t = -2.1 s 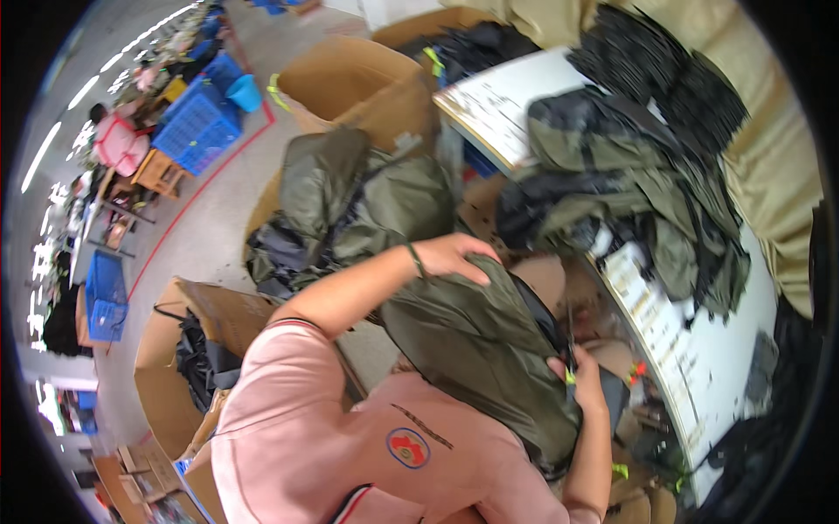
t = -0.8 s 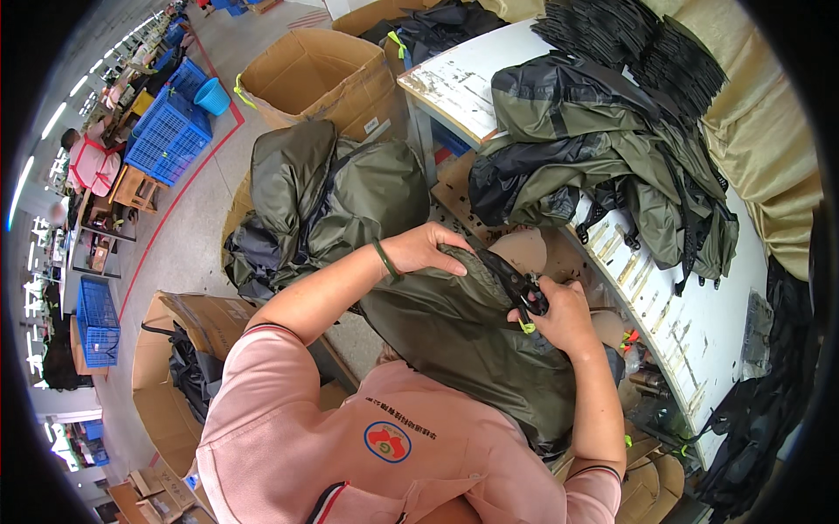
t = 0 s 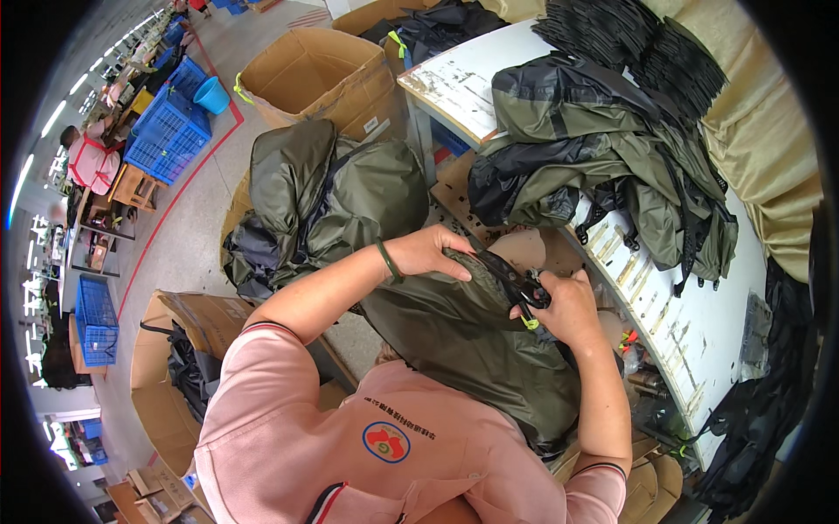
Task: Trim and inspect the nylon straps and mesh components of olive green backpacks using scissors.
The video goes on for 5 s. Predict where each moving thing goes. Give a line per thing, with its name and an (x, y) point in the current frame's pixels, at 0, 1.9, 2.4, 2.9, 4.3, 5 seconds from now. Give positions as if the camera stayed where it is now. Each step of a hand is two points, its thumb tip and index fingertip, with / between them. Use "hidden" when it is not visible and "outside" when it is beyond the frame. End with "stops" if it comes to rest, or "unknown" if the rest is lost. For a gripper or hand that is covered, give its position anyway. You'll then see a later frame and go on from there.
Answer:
black scissors with neon-wrapped handle: (519, 284) hidden hidden hidden (631, 416) (636, 420)
olive green backpack: (469, 338) hidden (740, 361) (733, 289) (543, 373) (541, 374)
left hand: (468, 281)/(479, 270) (555, 308)/(561, 246) (625, 417)/(631, 400) (428, 55)/(468, 44) (604, 385)/(614, 381) (602, 390)/(612, 390)

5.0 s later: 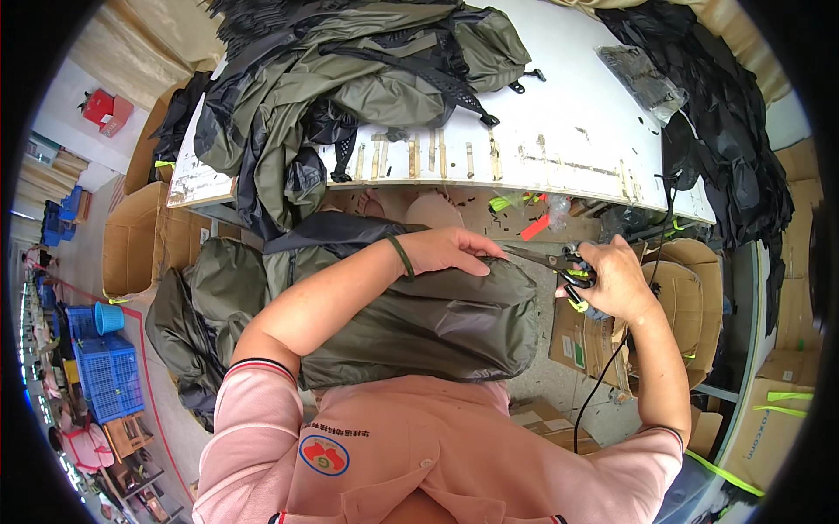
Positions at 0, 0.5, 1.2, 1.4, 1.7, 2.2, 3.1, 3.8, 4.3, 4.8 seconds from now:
black scissors with neon-wrapped handle: (561, 266) (558, 264) (542, 237) (549, 237) (545, 254) (499, 262) (488, 264) (486, 260) stops
olive green backpack: (413, 314) (413, 315) (412, 305) (409, 310) (397, 313) (390, 316) stops
left hand: (487, 275)/(506, 263) (487, 276)/(505, 264) (434, 252)/(435, 239) (423, 255)/(421, 253) (420, 282)/(420, 274) (422, 289)/(427, 273) (423, 288)/(435, 270) (424, 286)/(436, 266) (441, 283)/(452, 260) (443, 283)/(453, 263)
right hand: (565, 295)/(585, 270) (567, 293)/(588, 267) (524, 265)/(536, 263) (531, 266)/(543, 265) (533, 281)/(548, 277) (520, 285)/(534, 253) (511, 289)/(524, 260) (500, 285)/(520, 254) (498, 280)/(512, 252) (497, 277)/(516, 250)

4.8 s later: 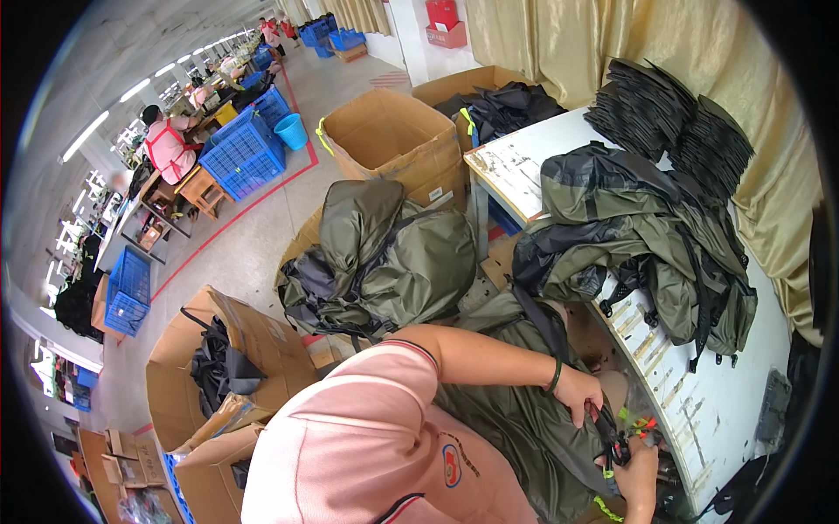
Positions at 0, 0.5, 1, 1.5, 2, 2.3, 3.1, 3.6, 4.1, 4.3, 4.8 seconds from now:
black scissors with neon-wrapped handle: (611, 440) (612, 442) (613, 457) (614, 448) (612, 448) (611, 448) (627, 467) (660, 462) (655, 474) (652, 461) (640, 461)
left hand: (575, 430)/(591, 425) (574, 430)/(589, 424) (573, 438)/(588, 432) (570, 427)/(581, 423) (568, 427)/(580, 424) (568, 427)/(580, 424) (541, 375)/(554, 356) (518, 351)/(529, 330) (539, 363)/(540, 360) (518, 313)/(508, 314) (540, 335)/(538, 308)
right hand: (604, 460)/(631, 456) (605, 460)/(630, 457) (602, 476)/(629, 466) (606, 472)/(631, 463) (606, 472)/(629, 463) (608, 471)/(627, 466) (618, 477)/(630, 467) (653, 469)/(662, 449) (645, 472)/(660, 451) (642, 470)/(655, 457) (632, 475)/(642, 458)

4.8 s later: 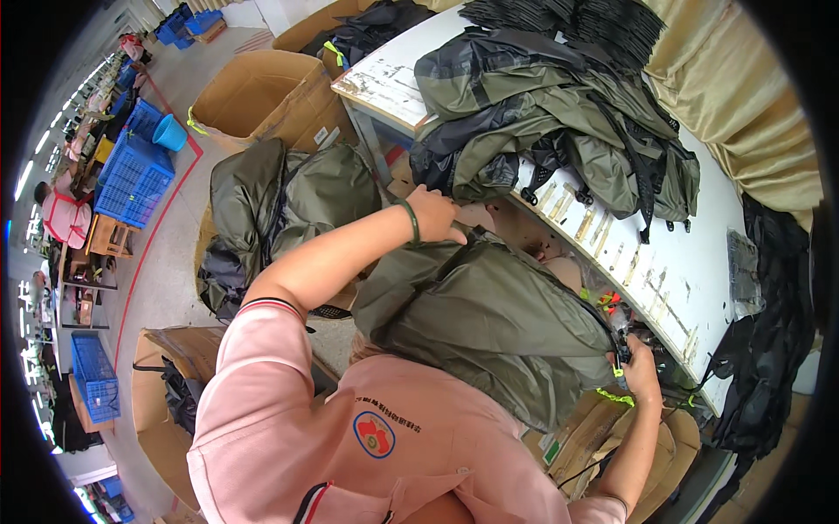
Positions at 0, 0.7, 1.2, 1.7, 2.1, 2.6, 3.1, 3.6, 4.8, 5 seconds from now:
black scissors with neon-wrapped handle: (620, 345) (623, 334) (598, 330) (532, 278) (505, 267) (491, 263) (491, 267) (502, 257) (667, 237) (683, 172)
olive green backpack: (482, 317) (480, 322) (476, 317) (474, 321) (470, 327) (470, 329) (469, 330) (467, 322) (305, 210) (305, 210)
left hand: (465, 243)/(454, 215) (472, 258)/(457, 239) (444, 268)/(441, 249) (441, 263)/(445, 249) (443, 265)/(447, 248) (443, 266)/(447, 250) (444, 268)/(447, 253) (445, 263)/(450, 249) (296, 252)/(280, 249) (394, 80)/(394, 64)
right hand: (616, 361)/(621, 341) (619, 353)/(625, 338) (588, 348)/(604, 335) (522, 303)/(552, 283) (504, 292)/(532, 268) (494, 292)/(521, 266) (493, 297)/(521, 272) (507, 286)/(530, 265) (648, 233)/(663, 238) (666, 174)/(683, 175)

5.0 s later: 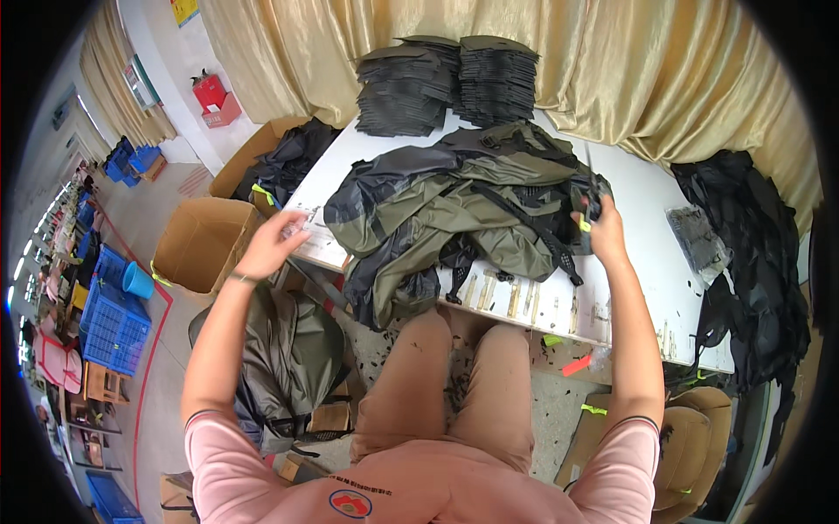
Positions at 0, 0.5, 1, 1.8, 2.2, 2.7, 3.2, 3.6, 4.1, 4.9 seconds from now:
black scissors with neon-wrapped handle: (591, 203) (593, 101) hidden (554, 432) (668, 423) (581, 354) (574, 376) (557, 360) (463, 365) (458, 370)
olive green backpack: (439, 170) (451, 133) (535, 241) (461, 370) (470, 397) (440, 386) (437, 399) (438, 405) (438, 414) (437, 417)
left hand: (307, 238)/(304, 220) (353, 110)/(357, 102) (301, 177)/(274, 210) (369, 458)/(374, 422) (307, 416)/(319, 399) (367, 354)/(369, 331) (392, 354)/(397, 343) (389, 376)/(396, 363) (391, 388)/(402, 366) (393, 391)/(402, 370)
right hand: (574, 215)/(593, 205) (589, 118)/(592, 99) unknown

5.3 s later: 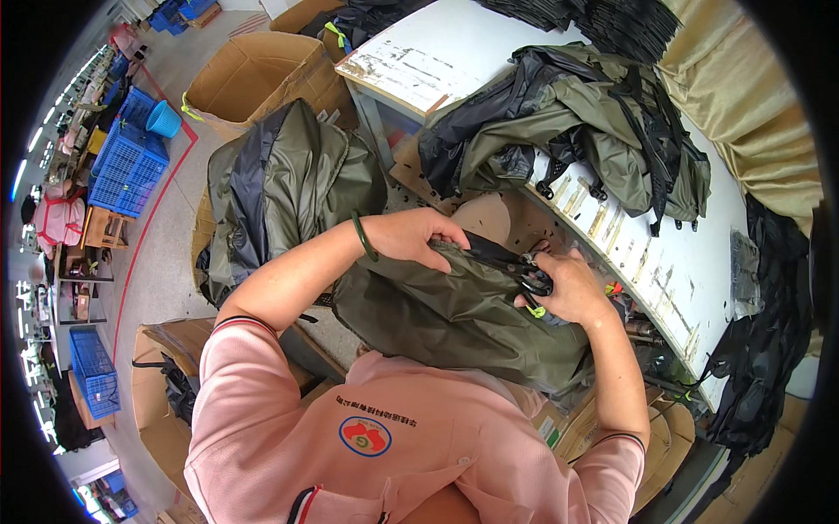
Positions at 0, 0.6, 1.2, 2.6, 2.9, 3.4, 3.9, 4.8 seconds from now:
black scissors with neon-wrapped handle: (522, 272) (521, 275) (514, 277) (510, 248) (498, 245) (500, 251) (504, 245) outside
olive green backpack: (456, 314) (454, 316) (453, 318) (447, 311) (443, 311) (441, 311) (444, 313) (457, 231)
left hand: (447, 271)/(464, 251) (448, 276)/(468, 255) (447, 278)/(467, 261) (426, 242)/(447, 224) (423, 245)/(445, 227) (421, 247)/(441, 232) (426, 254)/(449, 240) (455, 354)/(461, 324)
right hand: (522, 303)/(542, 277) (515, 308)/(539, 280) (508, 309)/(531, 283) (506, 283)/(535, 256) (497, 281)/(525, 252) (503, 280)/(531, 262) (508, 277)/(536, 252) (531, 8)/outside

